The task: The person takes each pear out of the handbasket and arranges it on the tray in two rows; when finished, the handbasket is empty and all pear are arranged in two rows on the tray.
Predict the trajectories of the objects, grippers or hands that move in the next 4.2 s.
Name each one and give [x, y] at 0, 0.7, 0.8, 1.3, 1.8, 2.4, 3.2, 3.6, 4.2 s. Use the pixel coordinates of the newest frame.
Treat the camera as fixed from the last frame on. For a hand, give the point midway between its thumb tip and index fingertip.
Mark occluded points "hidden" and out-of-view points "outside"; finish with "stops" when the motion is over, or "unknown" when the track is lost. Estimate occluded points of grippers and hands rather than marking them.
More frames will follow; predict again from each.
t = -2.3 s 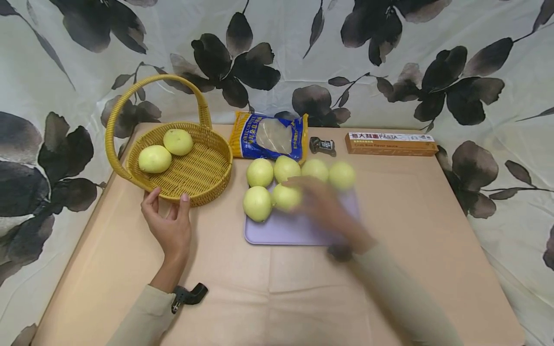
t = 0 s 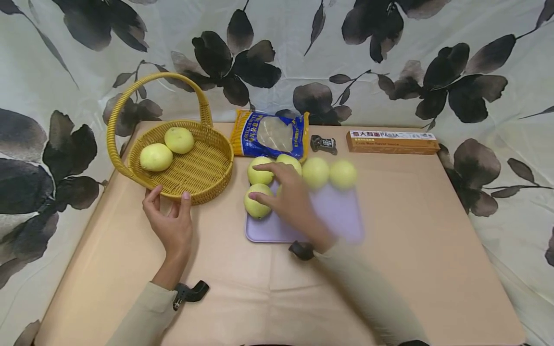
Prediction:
yellow-green pear: [179, 140] [179, 140] [179, 140] [177, 139] [177, 139] [176, 140] [183, 152] stops
right hand: [249, 181] [178, 155] [173, 151] [170, 140] [169, 138] [170, 139] [175, 144] [172, 157] [172, 154]

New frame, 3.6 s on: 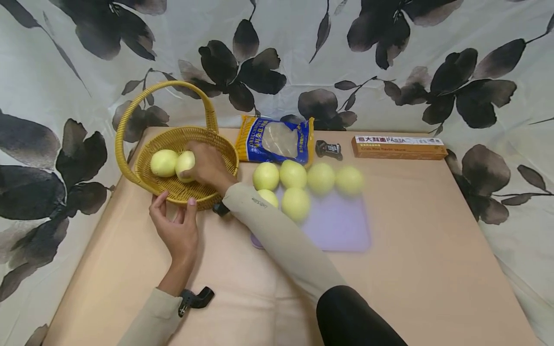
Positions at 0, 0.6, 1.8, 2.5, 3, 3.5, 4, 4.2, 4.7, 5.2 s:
yellow-green pear: [188, 166] [189, 163] [291, 196] [325, 209] stops
yellow-green pear: [164, 163] [164, 163] [164, 163] [164, 163] [164, 163] [164, 163] [164, 163] [164, 163] [164, 163] [194, 165]
right hand: [178, 163] [179, 161] [287, 194] [329, 205] [324, 205] [314, 197] [263, 191] [243, 189] [198, 172] [181, 157]

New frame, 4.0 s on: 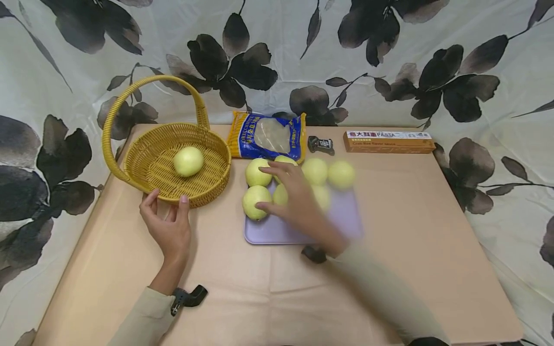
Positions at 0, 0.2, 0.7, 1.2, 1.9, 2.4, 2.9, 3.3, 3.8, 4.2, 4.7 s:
yellow-green pear: [188, 161] [188, 161] [188, 161] [185, 160] [184, 165] [177, 168] [193, 165] [225, 167] [270, 176] [313, 184] [348, 195]
right hand: [257, 187] [236, 185] [190, 168] [171, 153] [173, 163] [166, 166] [179, 163] [215, 166] [263, 173] [311, 178] [350, 189]

